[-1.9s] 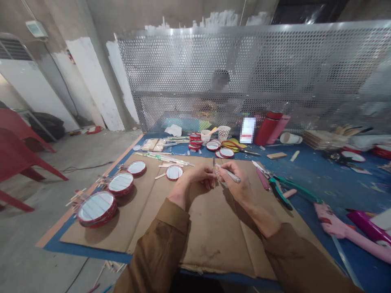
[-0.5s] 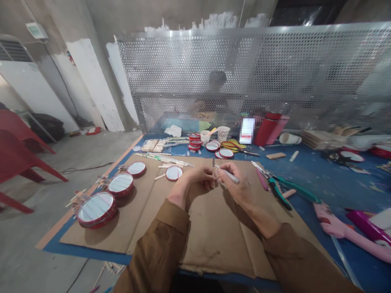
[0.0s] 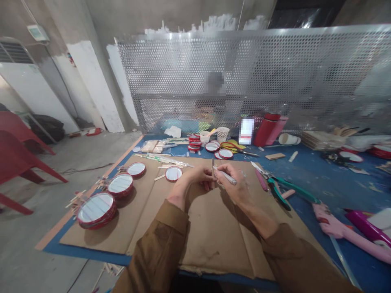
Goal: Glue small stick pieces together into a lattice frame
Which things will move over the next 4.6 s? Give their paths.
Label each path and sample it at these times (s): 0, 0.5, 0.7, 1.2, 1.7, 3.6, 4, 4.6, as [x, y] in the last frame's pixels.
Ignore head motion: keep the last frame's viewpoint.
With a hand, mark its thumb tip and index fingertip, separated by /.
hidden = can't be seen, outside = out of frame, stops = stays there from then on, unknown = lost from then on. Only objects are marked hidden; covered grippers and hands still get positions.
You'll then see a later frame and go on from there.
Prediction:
white marker pen: [225, 176] [228, 174] [226, 175] [226, 175] [227, 176] [201, 195] [217, 175] [237, 172]
right hand: [218, 171]/[217, 173] [220, 169]/[220, 172] [218, 170]/[218, 172] [219, 171]/[219, 173] [219, 171]/[219, 174] [194, 189]/[189, 187] [208, 174]/[207, 168] [226, 164]/[225, 171]

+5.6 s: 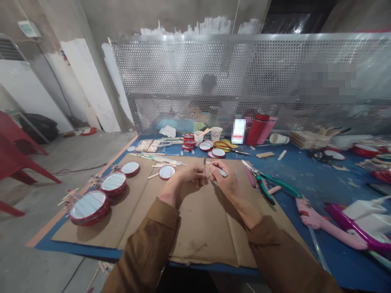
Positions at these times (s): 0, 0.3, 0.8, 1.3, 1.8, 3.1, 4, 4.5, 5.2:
white marker pen: [220, 171] [221, 171] [219, 170] [229, 168] [228, 169] [221, 171] stops
right hand: [211, 165]/[209, 169] [211, 165]/[209, 169] [210, 166]/[208, 168] [218, 158]/[218, 164] [218, 158]/[217, 165] [210, 164]/[211, 171] stops

